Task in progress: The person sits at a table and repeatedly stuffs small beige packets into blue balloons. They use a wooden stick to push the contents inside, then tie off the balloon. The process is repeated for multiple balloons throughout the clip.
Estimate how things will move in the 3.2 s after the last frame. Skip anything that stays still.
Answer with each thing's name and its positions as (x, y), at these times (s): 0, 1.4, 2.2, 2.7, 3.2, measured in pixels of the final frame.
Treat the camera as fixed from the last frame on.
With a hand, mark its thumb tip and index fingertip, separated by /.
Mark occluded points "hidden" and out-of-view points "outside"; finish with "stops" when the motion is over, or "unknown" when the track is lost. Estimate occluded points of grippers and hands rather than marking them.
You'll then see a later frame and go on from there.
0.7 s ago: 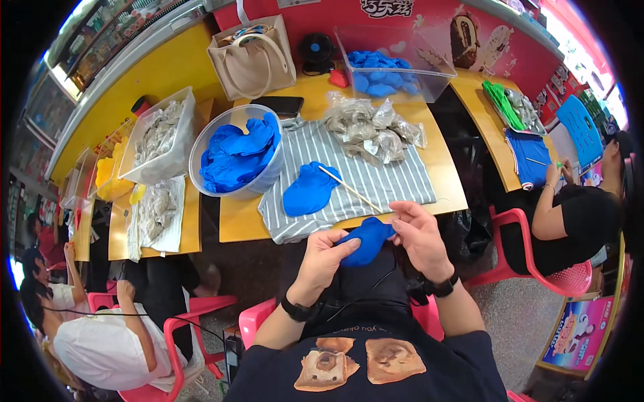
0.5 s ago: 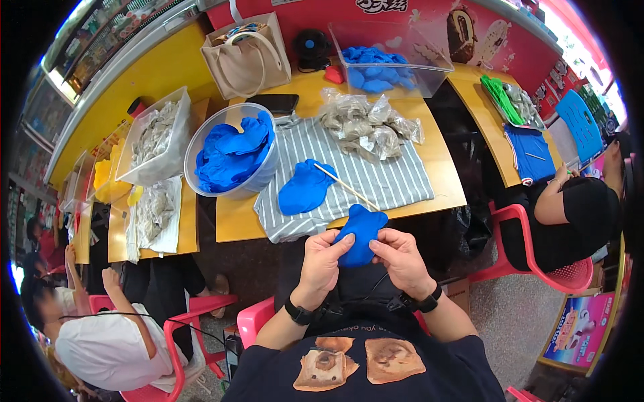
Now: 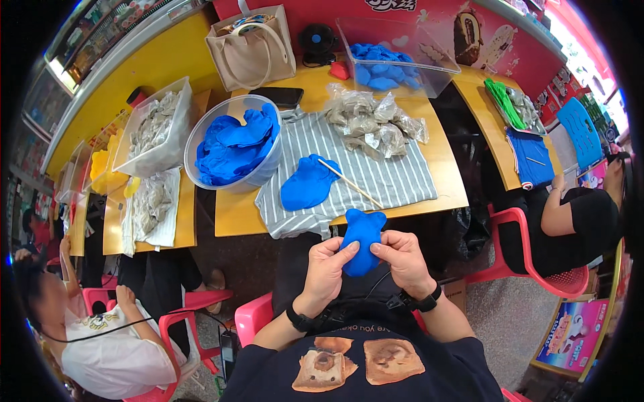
left hand: (354, 243)/(359, 244) (374, 259)/(372, 250) (361, 247)/(369, 237) (360, 247)/(363, 240) (358, 249)/(363, 240)
right hand: (373, 245)/(371, 250) (367, 254)/(374, 255) (365, 262)/(368, 263) (363, 260)/(369, 255) (359, 264)/(362, 265)

